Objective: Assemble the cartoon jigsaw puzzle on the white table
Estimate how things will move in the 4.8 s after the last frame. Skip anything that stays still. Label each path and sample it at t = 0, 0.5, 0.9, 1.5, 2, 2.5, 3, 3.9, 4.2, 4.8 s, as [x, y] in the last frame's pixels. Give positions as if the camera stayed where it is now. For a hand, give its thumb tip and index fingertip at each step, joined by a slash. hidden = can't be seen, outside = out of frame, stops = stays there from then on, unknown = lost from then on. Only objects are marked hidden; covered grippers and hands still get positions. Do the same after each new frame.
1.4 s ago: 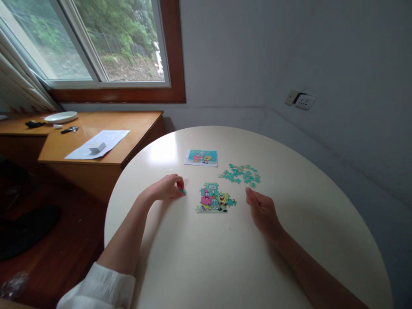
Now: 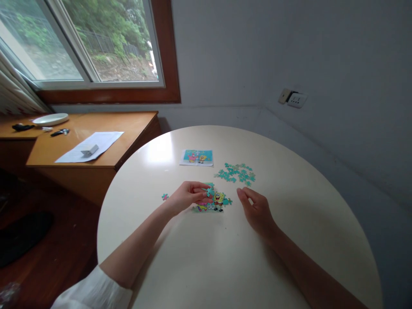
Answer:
teal jigsaw piece: [210, 191] [217, 202] [220, 204] [230, 193] [230, 195] [229, 197] stops
left hand: [211, 194]/[211, 189] [222, 201]/[219, 198] [224, 203]/[221, 199] [211, 199]/[215, 193] [211, 205]/[217, 195] [212, 208]/[219, 197] stops
right hand: [238, 190]/[244, 205] [223, 204]/[216, 201] [224, 202]/[221, 203] [232, 191]/[230, 186] [232, 192]/[229, 189] [232, 194]/[228, 191] [231, 195]/[227, 192] [231, 196]/[227, 193] [230, 196]/[226, 193] [231, 197]/[230, 190]

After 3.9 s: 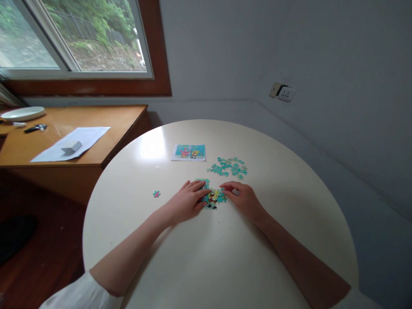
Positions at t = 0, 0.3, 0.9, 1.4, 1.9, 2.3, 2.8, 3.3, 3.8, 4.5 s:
left hand: [206, 203]/[213, 192] [206, 202]/[213, 192] [206, 202]/[213, 192] [206, 202]/[213, 192] [193, 190]/[199, 192] [191, 191]/[199, 193] [192, 192]/[201, 194] [191, 190]/[198, 191] [191, 192]/[200, 193] [191, 192]/[199, 195]
right hand: [224, 191]/[220, 187] [223, 190]/[219, 188] [224, 191]/[222, 184] [226, 187]/[226, 186] [228, 194]/[222, 198] [229, 195]/[219, 198] [226, 197]/[213, 195] [226, 197]/[214, 197] [226, 196]/[214, 197] [228, 195]/[218, 198]

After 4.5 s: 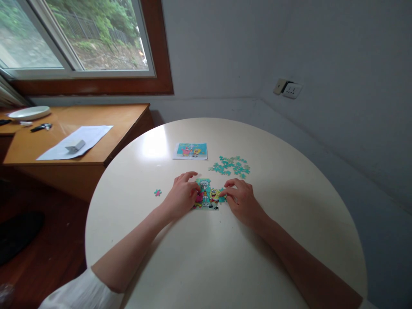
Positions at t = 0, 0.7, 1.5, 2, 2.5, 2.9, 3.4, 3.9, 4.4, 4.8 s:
left hand: [193, 191]/[200, 194] [191, 188]/[197, 193] [189, 186]/[193, 193] [191, 190]/[199, 192] [192, 192]/[202, 192] [190, 190]/[199, 193] [189, 187]/[194, 193] [188, 185]/[191, 193] [158, 169]/[163, 171] [156, 174]/[159, 174]
right hand: [230, 194]/[220, 197] [231, 194]/[221, 197] [232, 193]/[224, 198] [227, 197]/[216, 198] [225, 197]/[214, 198] [229, 195]/[220, 198] [231, 194]/[223, 198] [229, 189]/[225, 189] [230, 189]/[229, 192] [230, 188]/[231, 190]

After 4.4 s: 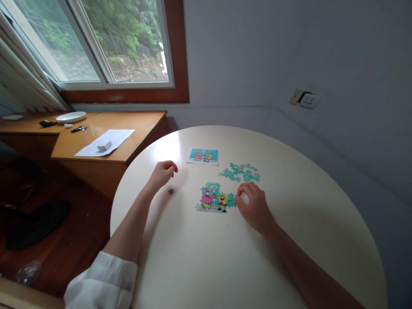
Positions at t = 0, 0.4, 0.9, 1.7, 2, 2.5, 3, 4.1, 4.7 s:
pink and teal jigsaw piece: [171, 191] [171, 191] [171, 189] [184, 184] [195, 184] [199, 187] [200, 190] [200, 193] [200, 194]
left hand: [173, 170]/[177, 172] [170, 174]/[173, 175] [171, 193]/[171, 188] [184, 185]/[180, 184] [194, 186]/[190, 185] [198, 188]/[196, 188] [200, 193]/[199, 194] stops

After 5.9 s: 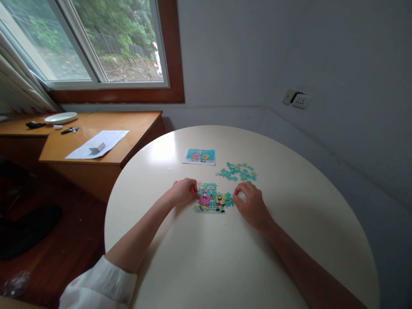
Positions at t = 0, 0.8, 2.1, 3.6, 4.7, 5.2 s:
left hand: [197, 195]/[195, 195] [198, 194]/[194, 196] [192, 196]/[193, 198] [192, 195]/[194, 198] [188, 177]/[185, 180] [183, 173]/[181, 176]
right hand: [236, 194]/[235, 196] [233, 196]/[232, 197] [237, 199]/[233, 199] [236, 199]/[232, 199] [240, 194]/[237, 194] [252, 183]/[252, 186]

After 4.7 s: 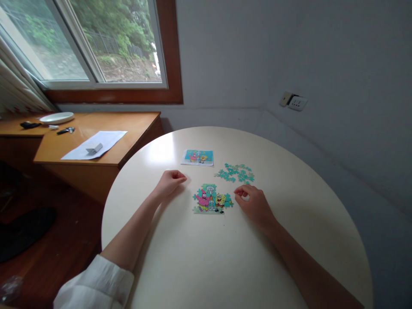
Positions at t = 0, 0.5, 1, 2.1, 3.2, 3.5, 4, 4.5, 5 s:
right hand: [238, 195]/[235, 195] [250, 184]/[250, 187] [263, 182]/[269, 186] [255, 179]/[261, 186] [250, 181]/[264, 193] [253, 179]/[262, 188] [258, 178]/[259, 183] [263, 180]/[261, 182] [263, 180]/[259, 181]

